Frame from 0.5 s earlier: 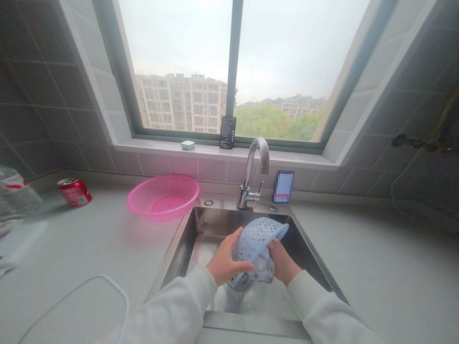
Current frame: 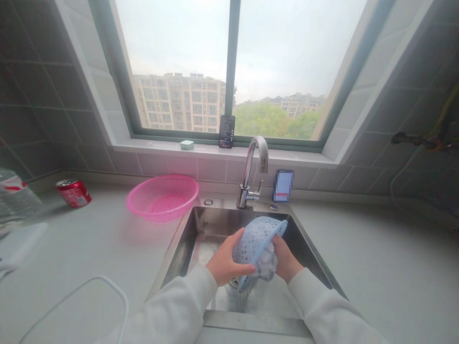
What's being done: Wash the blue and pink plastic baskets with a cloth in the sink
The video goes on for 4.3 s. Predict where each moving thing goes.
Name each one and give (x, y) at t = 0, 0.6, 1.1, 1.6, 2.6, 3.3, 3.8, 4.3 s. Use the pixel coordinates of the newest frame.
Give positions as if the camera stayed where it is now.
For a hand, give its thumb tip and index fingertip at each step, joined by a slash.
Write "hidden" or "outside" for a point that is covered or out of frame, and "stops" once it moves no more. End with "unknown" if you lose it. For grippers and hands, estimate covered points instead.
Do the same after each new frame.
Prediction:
pale lavender cloth: (266, 262) (264, 265) (256, 276) (263, 263) (264, 253) (264, 264) (268, 257) (267, 262)
right hand: (262, 231)/(254, 230) (257, 236)/(252, 236) (250, 244)/(246, 237) (255, 238)/(251, 231) (261, 235)/(258, 232) (259, 236)/(254, 232) (268, 229)/(257, 229) (264, 231)/(259, 233)

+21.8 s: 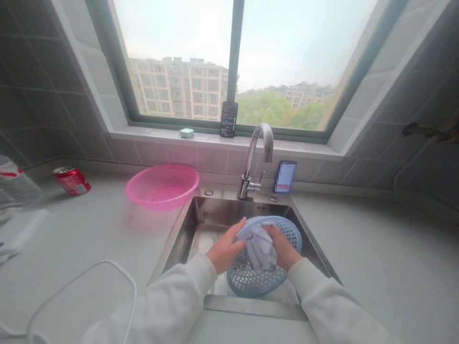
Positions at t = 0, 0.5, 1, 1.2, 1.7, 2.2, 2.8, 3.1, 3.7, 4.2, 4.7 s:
blue plastic basket: (263, 258) (257, 245) (262, 261) (261, 261) (261, 234) (258, 249) (258, 245) (258, 246) (259, 241) stops
pale lavender cloth: (260, 247) (263, 250) (258, 247) (258, 247) (268, 241) (264, 246) (266, 249) (264, 255) (266, 252) stops
left hand: (245, 242)/(245, 220) (251, 254)/(251, 227) (239, 234)/(246, 226) (241, 234)/(247, 226) (248, 261)/(248, 222) (251, 262)/(252, 225) (256, 265)/(248, 222) stops
right hand: (260, 226)/(261, 227) (259, 225)/(259, 225) (258, 226)/(258, 227) (258, 225)/(257, 226) (268, 220)/(262, 224) (261, 225)/(258, 224) (260, 224)/(255, 224) (258, 227)/(255, 225) unknown

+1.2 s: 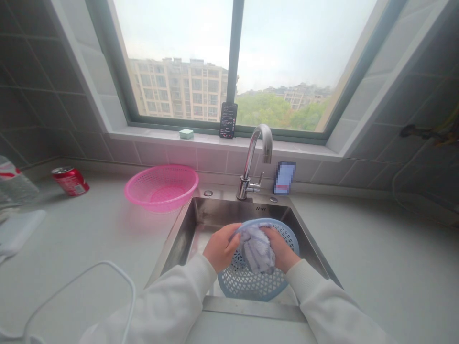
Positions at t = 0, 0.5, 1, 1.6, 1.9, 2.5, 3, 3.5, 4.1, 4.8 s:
blue plastic basket: (260, 262) (260, 235) (257, 250) (257, 246) stops
pale lavender cloth: (257, 248) (267, 242) (263, 247) (265, 250) (263, 256) (265, 253) (267, 251) (266, 252) (257, 266) (266, 251)
left hand: (240, 235)/(246, 227) (247, 262)/(247, 223) (250, 263)/(251, 225) (255, 266)/(247, 223) stops
right hand: (257, 226)/(257, 227) (267, 221)/(261, 225) (260, 226)/(257, 225) (259, 225)/(254, 224) (257, 228)/(254, 226) unknown

